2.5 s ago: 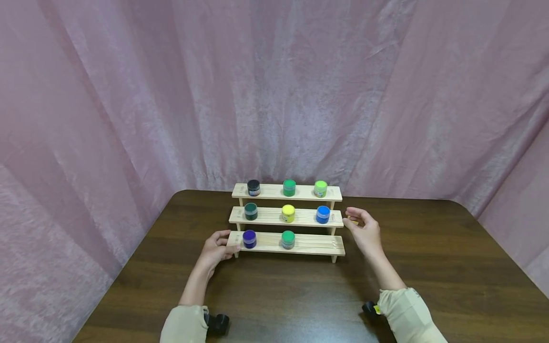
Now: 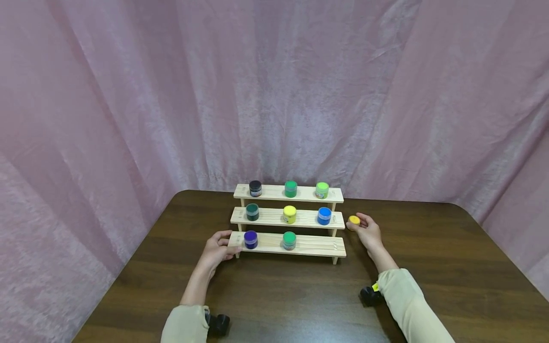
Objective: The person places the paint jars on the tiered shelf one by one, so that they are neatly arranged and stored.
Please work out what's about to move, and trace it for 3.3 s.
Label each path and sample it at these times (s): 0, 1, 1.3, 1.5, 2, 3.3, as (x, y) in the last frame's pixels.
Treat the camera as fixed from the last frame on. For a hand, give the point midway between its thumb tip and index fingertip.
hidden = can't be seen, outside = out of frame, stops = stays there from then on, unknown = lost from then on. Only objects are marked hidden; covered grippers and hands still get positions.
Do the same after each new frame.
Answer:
orange-yellow paint jar: (353, 223) (357, 223) (361, 222) (362, 219) (359, 219) (333, 228)
right hand: (349, 219) (351, 219) (357, 217) (357, 214) (353, 213) (326, 224)

